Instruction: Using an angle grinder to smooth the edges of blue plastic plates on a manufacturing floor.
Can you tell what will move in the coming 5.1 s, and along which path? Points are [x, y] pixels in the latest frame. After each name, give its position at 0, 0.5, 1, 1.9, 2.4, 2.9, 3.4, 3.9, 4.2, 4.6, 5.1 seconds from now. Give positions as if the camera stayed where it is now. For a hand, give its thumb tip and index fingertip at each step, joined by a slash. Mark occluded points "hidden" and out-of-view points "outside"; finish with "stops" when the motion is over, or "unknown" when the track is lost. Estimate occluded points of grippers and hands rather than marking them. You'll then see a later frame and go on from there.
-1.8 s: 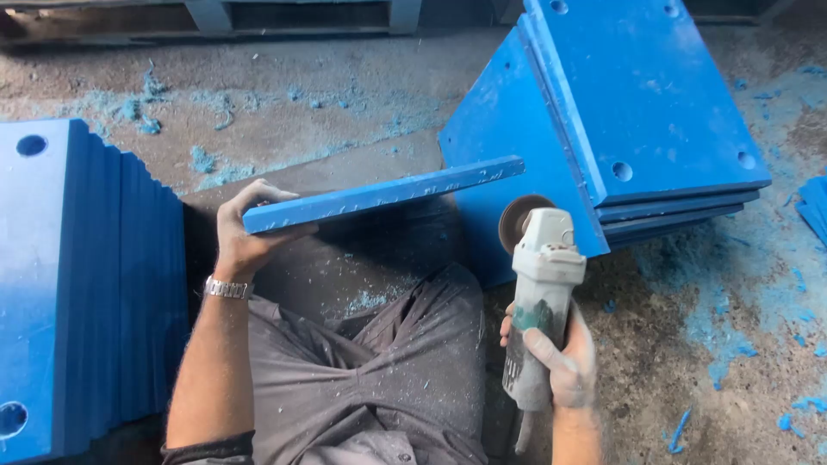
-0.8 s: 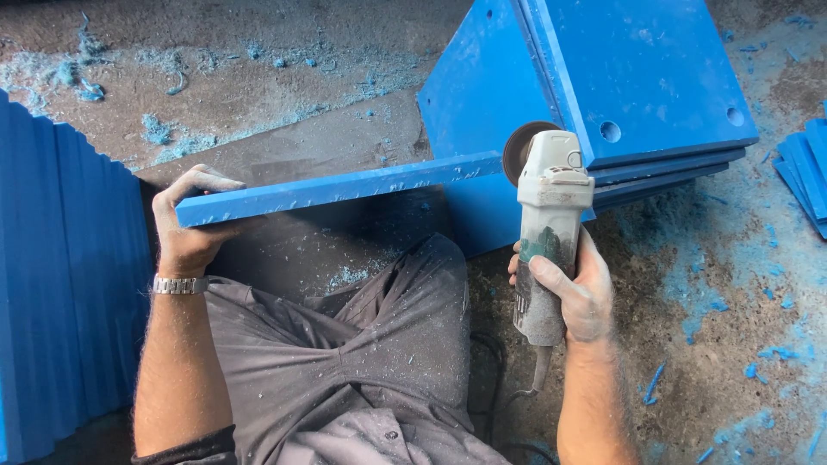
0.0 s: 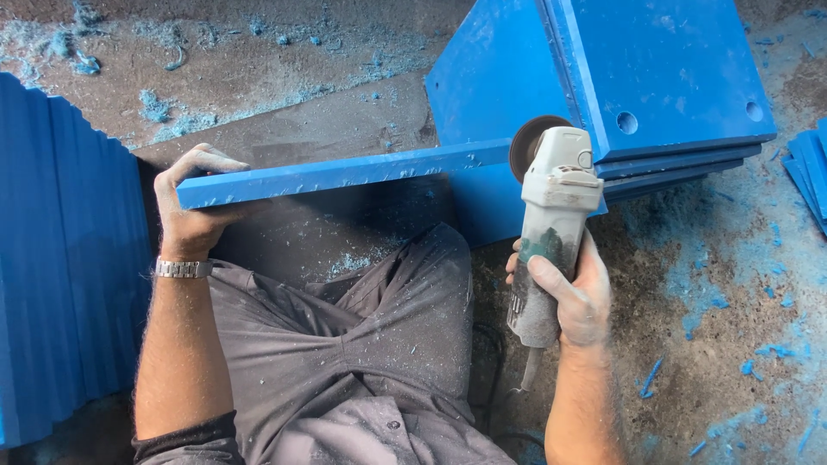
white angle grinder: [553, 230] [522, 230] [417, 246] [404, 233] [274, 258] [279, 265] [284, 273] [430, 263] [488, 248] [525, 248] hidden
blue plastic plate: [349, 177] [336, 175] [349, 182] [348, 171] [354, 166] [351, 169] [355, 172] [354, 175] [349, 176] [364, 183] [421, 171]
left hand: [268, 204]/[244, 172] [266, 201]/[239, 167] [268, 207]/[249, 171] [266, 193]/[242, 169] [263, 187]/[240, 164] [266, 191]/[244, 168] [271, 193]/[249, 170] [276, 198]/[252, 176] [281, 196]/[258, 175] [273, 190]/[261, 180] [310, 176]/[293, 133]
right hand: [534, 261]/[544, 219] [507, 262]/[515, 220] [403, 291]/[422, 219] [386, 272]/[403, 218] [268, 310]/[279, 229] [264, 316]/[282, 239] [268, 320]/[287, 258] [423, 284]/[424, 253] [477, 266]/[476, 235] [522, 263]/[514, 234] [552, 189]/[538, 176]

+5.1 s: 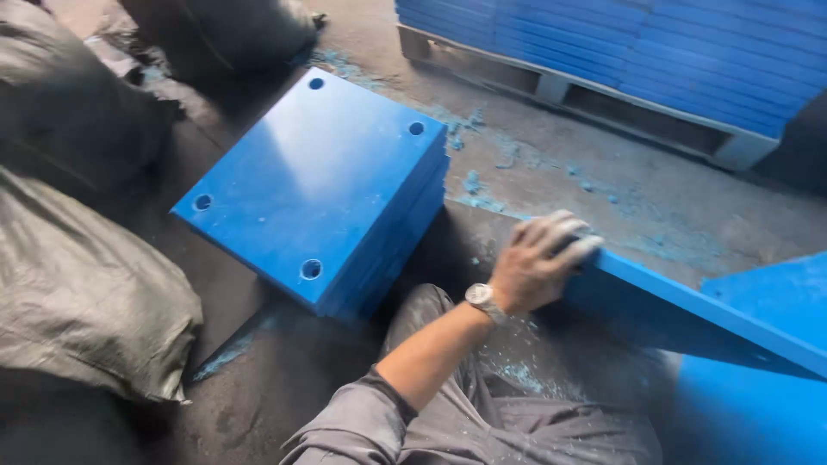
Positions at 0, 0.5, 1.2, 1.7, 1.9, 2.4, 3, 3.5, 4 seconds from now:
blue plastic plate: [691, 323] [610, 264] [639, 248] [591, 248] [584, 246] [642, 276] [740, 390] [740, 389] [758, 394]
left hand: [574, 268]/[598, 236] [774, 306]/[755, 279] [743, 245]/[695, 224] [600, 180]/[572, 192] [591, 185]/[553, 189] [667, 232]/[639, 228] [825, 372]/[804, 359] [781, 363]/[762, 346] [803, 381]/[798, 360]

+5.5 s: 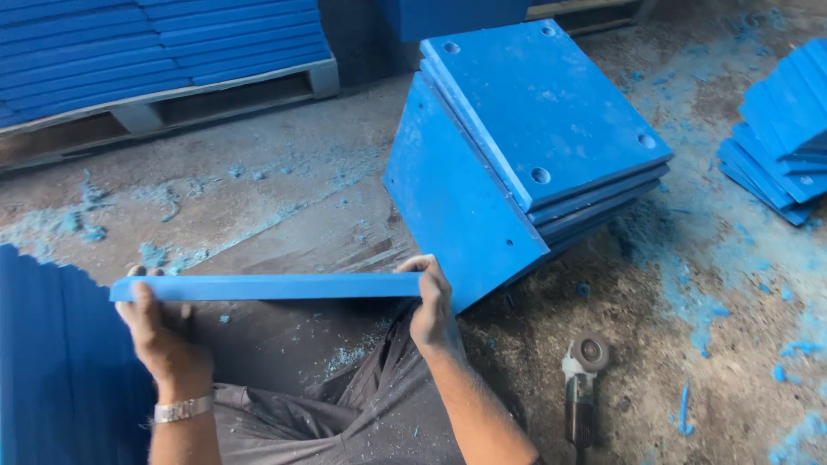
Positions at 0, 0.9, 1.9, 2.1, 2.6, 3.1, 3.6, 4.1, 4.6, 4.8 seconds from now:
blue plastic plate: [274, 288] [315, 342] outside outside outside outside stops
blue plastic plate: [455, 200] [455, 200] [455, 200] [455, 200] [455, 200] [455, 200] [451, 196] [422, 196] [443, 253] [447, 283]
left hand: [131, 296]/[138, 282] outside outside outside outside outside [255, 392]/[251, 384] [369, 310]/[363, 310] [370, 235]/[368, 235] [354, 181]/[342, 178]
right hand: [424, 276]/[405, 276] [427, 368]/[399, 371] [71, 462]/[96, 448] outside/[87, 455] outside/[45, 446] [202, 411]/[224, 400] [511, 248]/[533, 249] [454, 267]/[472, 263] [496, 337]/[513, 324] [511, 369]/[530, 354]

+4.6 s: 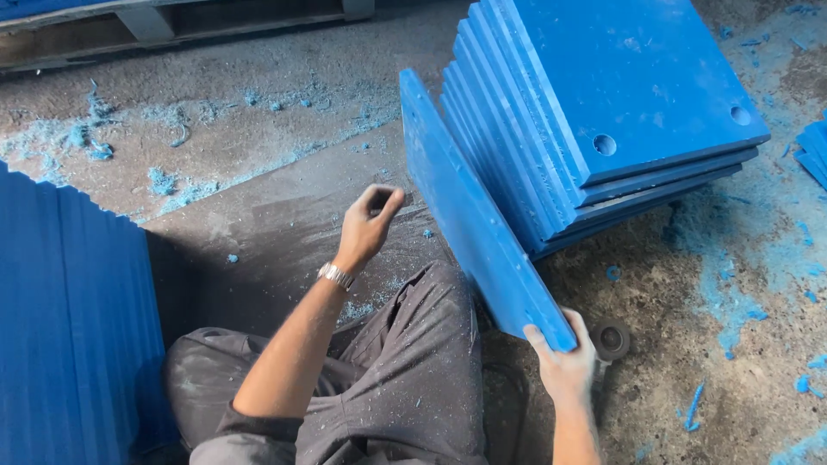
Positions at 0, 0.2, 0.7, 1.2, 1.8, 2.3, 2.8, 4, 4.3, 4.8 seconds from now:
white angle grinder: [605, 355] [605, 355] [605, 355] [605, 355] [605, 355] [605, 355] [603, 360] [525, 343] [493, 303] [495, 271]
blue plastic plate: [476, 220] [475, 252] [407, 254] [367, 240] [331, 237] [324, 224] [330, 219] [324, 244] [323, 253] [329, 258]
left hand: [402, 195]/[398, 193] [390, 128]/[375, 122] [271, 177]/[275, 178] [177, 286]/[179, 287] [146, 266]/[141, 266] [326, 234]/[290, 209] [321, 249]/[282, 240] [323, 262]/[300, 238] stops
right hand: [528, 325]/[548, 312] [538, 360]/[561, 347] [484, 334]/[509, 317] [453, 214]/[473, 181] [437, 188]/[449, 174] [427, 197]/[450, 179] [566, 380]/[604, 393] [523, 377]/[518, 342] [506, 343]/[496, 300] [496, 296]/[498, 269]

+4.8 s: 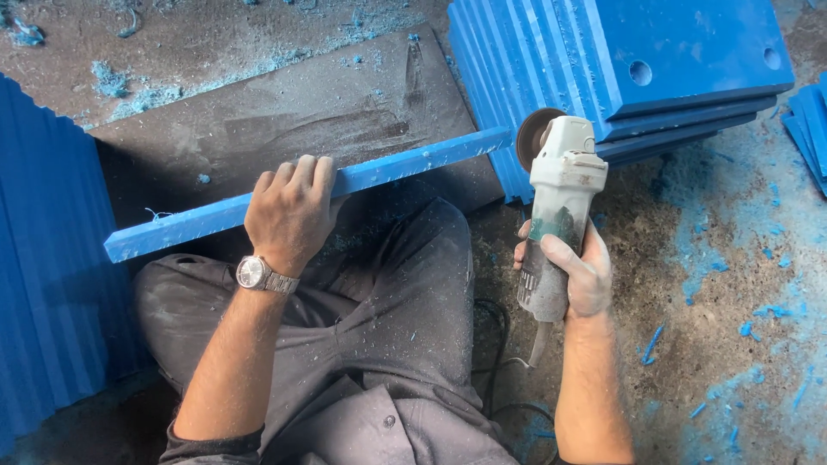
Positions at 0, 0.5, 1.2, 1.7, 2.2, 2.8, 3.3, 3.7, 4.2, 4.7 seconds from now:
white angle grinder: [558, 213] [553, 211] [470, 228] [479, 229] [507, 226] [515, 224] [534, 227] [558, 221] [366, 262] [388, 246]
blue plastic plate: [329, 187] [335, 184] [317, 190] [323, 192] [320, 191] [332, 190] [339, 192] [329, 181] [321, 176] [299, 178]
left hand: [344, 193]/[325, 166] [342, 195]/[324, 169] [327, 187]/[326, 176] [329, 186]/[331, 174] [326, 183]/[326, 170] [333, 190]/[327, 179] [334, 190]/[330, 185] [337, 192]/[327, 168] [265, 213]/[215, 195] [200, 226]/[136, 211]
right hand: [548, 239]/[543, 211] [539, 240]/[536, 211] [472, 260]/[476, 224] [475, 261]/[481, 223] [495, 252]/[499, 222] [509, 242]/[505, 218] [537, 237]/[526, 225] [560, 224]/[544, 210] [388, 259]/[395, 230] [417, 238]/[418, 221]

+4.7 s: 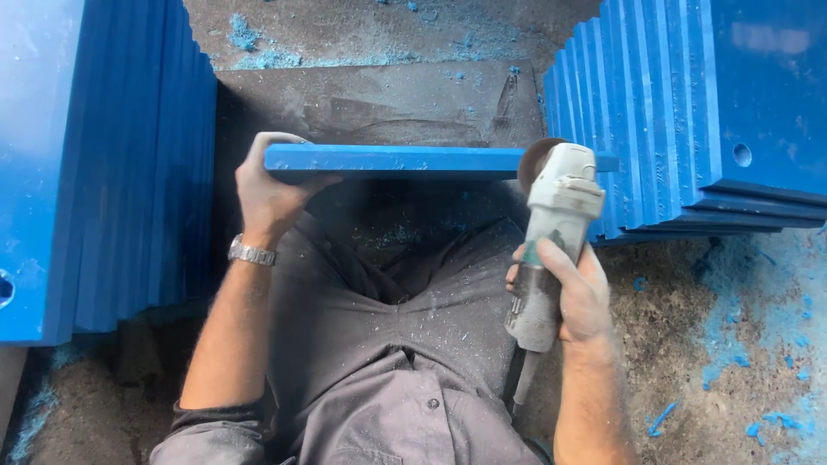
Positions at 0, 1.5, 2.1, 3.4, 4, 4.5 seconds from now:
white angle grinder: [553, 239] [415, 234] [388, 233] [394, 253] [346, 247] [430, 264]
blue plastic plate: [439, 163] [461, 168] [459, 160] [455, 176] [446, 176] [455, 182]
left hand: [341, 176]/[299, 145] [348, 178]/[309, 149] [344, 171]/[309, 143] [343, 188]/[314, 163] [346, 195]/[313, 167] [331, 194]/[315, 172]
right hand: [541, 246]/[535, 233] [399, 247]/[408, 223] [370, 245]/[378, 226] [390, 263]/[379, 258] [343, 255]/[341, 249] [440, 274]/[423, 266]

